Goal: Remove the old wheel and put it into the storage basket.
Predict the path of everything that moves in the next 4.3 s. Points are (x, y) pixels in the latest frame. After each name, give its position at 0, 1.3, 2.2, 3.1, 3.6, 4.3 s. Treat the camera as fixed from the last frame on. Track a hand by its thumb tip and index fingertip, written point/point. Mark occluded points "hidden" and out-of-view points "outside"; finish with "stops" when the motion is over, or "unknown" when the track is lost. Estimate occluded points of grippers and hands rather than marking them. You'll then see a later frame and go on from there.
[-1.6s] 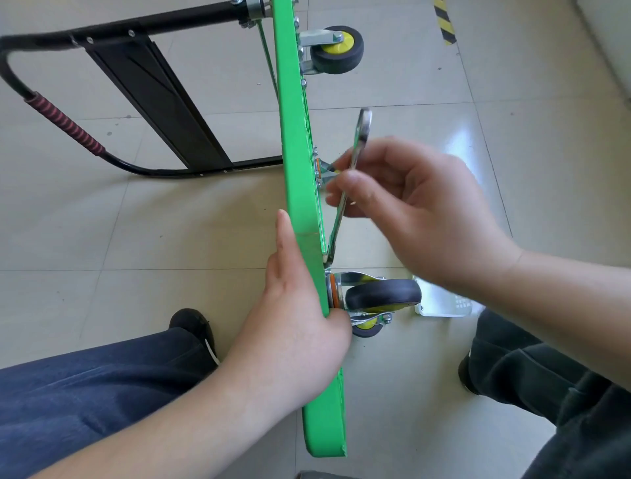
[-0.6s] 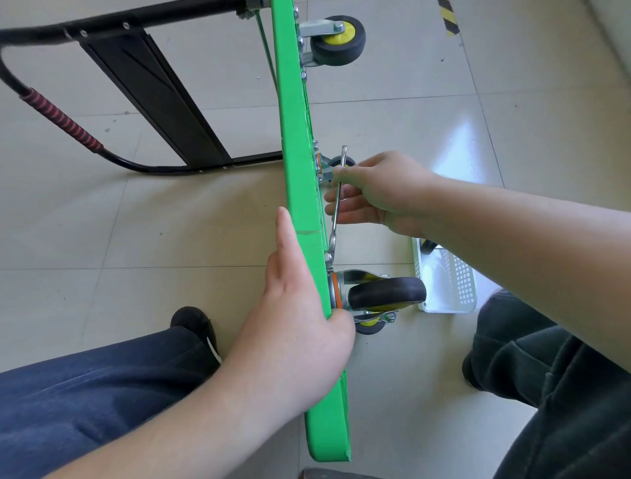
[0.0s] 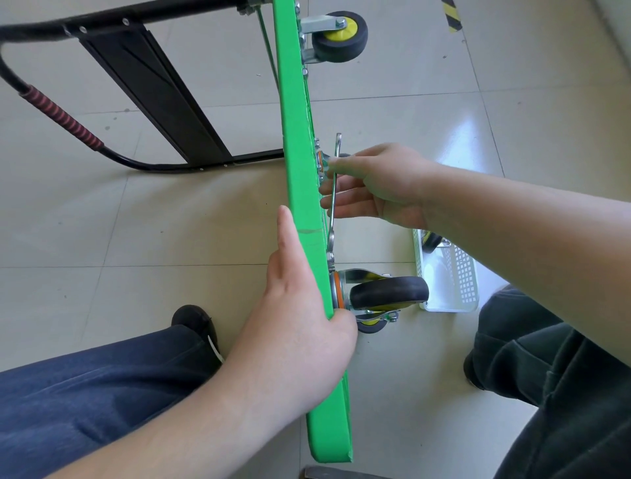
silver open-end wrench: (334, 200) (329, 189) (351, 298) (350, 183) (339, 207) (340, 197)
right hand: (328, 164)/(327, 177) (323, 160)/(327, 173) (352, 286)/(337, 270) (350, 152)/(352, 163) (339, 179)/(341, 190) (338, 165)/(341, 177)

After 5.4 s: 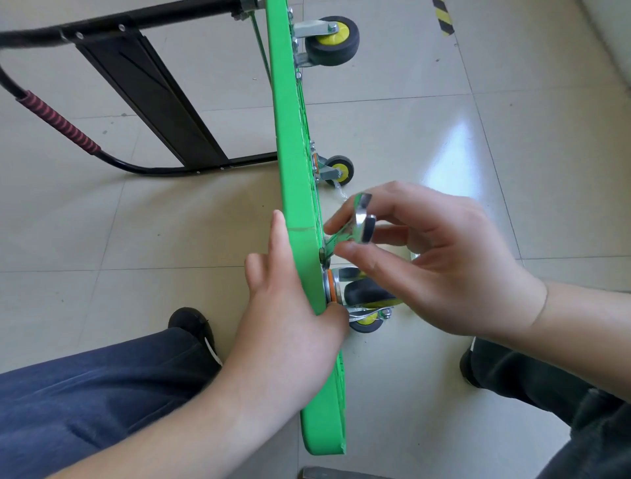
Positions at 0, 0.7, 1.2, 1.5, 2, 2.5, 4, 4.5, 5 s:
silver open-end wrench: (346, 232) (348, 187) (338, 206) (332, 224) (333, 207) (336, 183) (340, 195) (332, 209) (330, 217)
right hand: (344, 239)/(343, 220) (351, 156)/(349, 170) (337, 175)/(336, 187) (330, 202)/(332, 210) (331, 177)/(335, 187) (337, 165)/(335, 161) (342, 163)/(341, 176) (332, 179)/(333, 189) (328, 189)/(330, 199)

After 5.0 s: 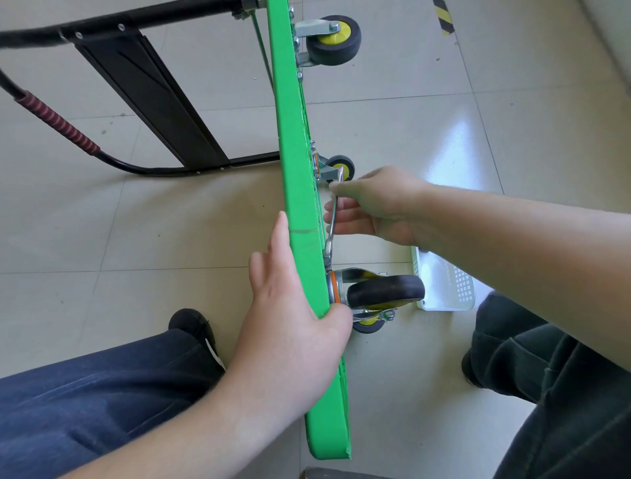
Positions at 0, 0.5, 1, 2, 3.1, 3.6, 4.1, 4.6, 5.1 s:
silver open-end wrench: (332, 218) (333, 183) (345, 265) (353, 195) (337, 220) (335, 196) (337, 188) (346, 273) (382, 155)
right hand: (331, 190)/(332, 200) (331, 156)/(331, 159) (346, 269)/(342, 246) (356, 162)/(352, 177) (334, 195)/(336, 206) (333, 161)/(333, 177) (337, 169)/(335, 161) (347, 267)/(340, 247) (390, 126)/(384, 133)

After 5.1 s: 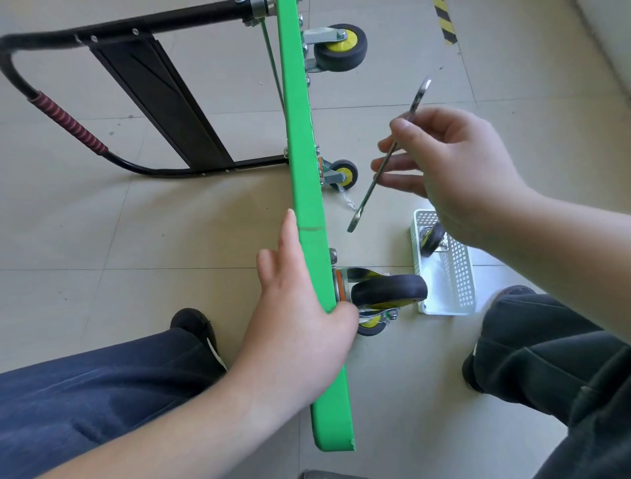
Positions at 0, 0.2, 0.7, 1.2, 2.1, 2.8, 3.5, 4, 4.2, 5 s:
silver open-end wrench: (387, 157) (368, 193) (345, 216) (340, 202) (341, 207) (353, 224) (360, 192) (348, 218) (344, 219) (342, 184)
right hand: (396, 129)/(390, 136) (373, 162)/(370, 174) (345, 189)/(345, 198) (338, 170)/(338, 182) (341, 205)/(336, 193) (355, 233)/(349, 220) (363, 160)/(361, 172) (351, 193)/(350, 202) (344, 198)/(341, 205) (342, 158)/(339, 162)

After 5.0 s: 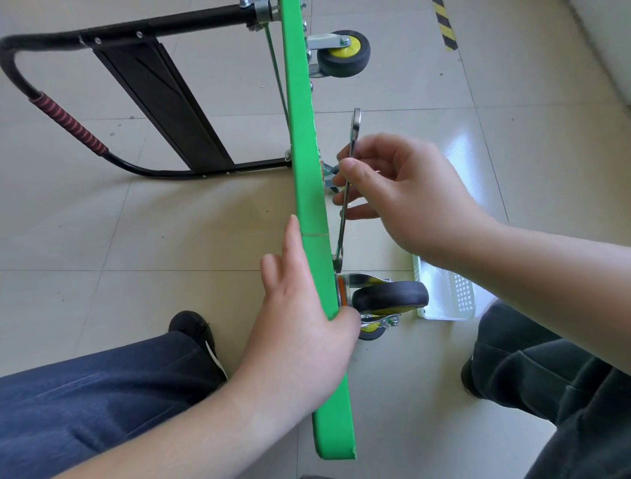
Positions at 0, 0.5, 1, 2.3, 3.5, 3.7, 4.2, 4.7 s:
silver open-end wrench: (346, 191) (371, 196) (368, 209) (339, 219) (380, 211) (416, 175) (464, 240) (466, 310)
right hand: (347, 165)/(343, 169) (362, 179)/(358, 169) (372, 176)/(368, 190) (338, 190)/(338, 202) (373, 187)/(372, 171) (412, 144)/(407, 138) (480, 224)/(470, 231) (491, 315)/(492, 318)

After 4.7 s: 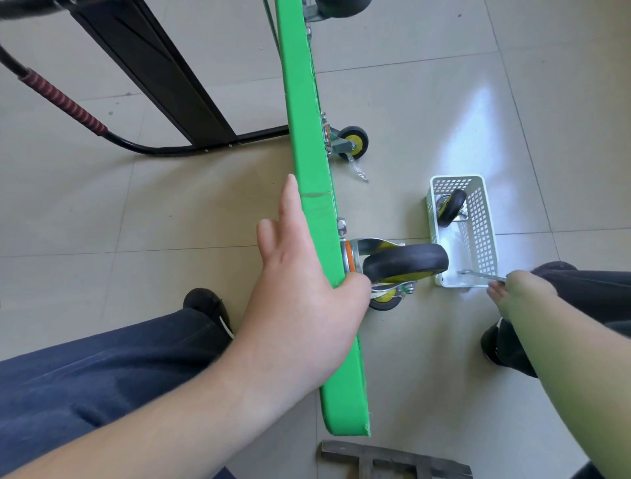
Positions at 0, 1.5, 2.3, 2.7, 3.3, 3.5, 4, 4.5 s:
silver open-end wrench: (488, 277) (470, 270) stops
right hand: (515, 281)/(516, 284) (398, 170)/(395, 180) (338, 204)/(350, 228) (336, 227)/(344, 227) (343, 213)/(360, 232) (338, 225)/(347, 230) (334, 215)/(348, 232) (339, 207)/(351, 231)

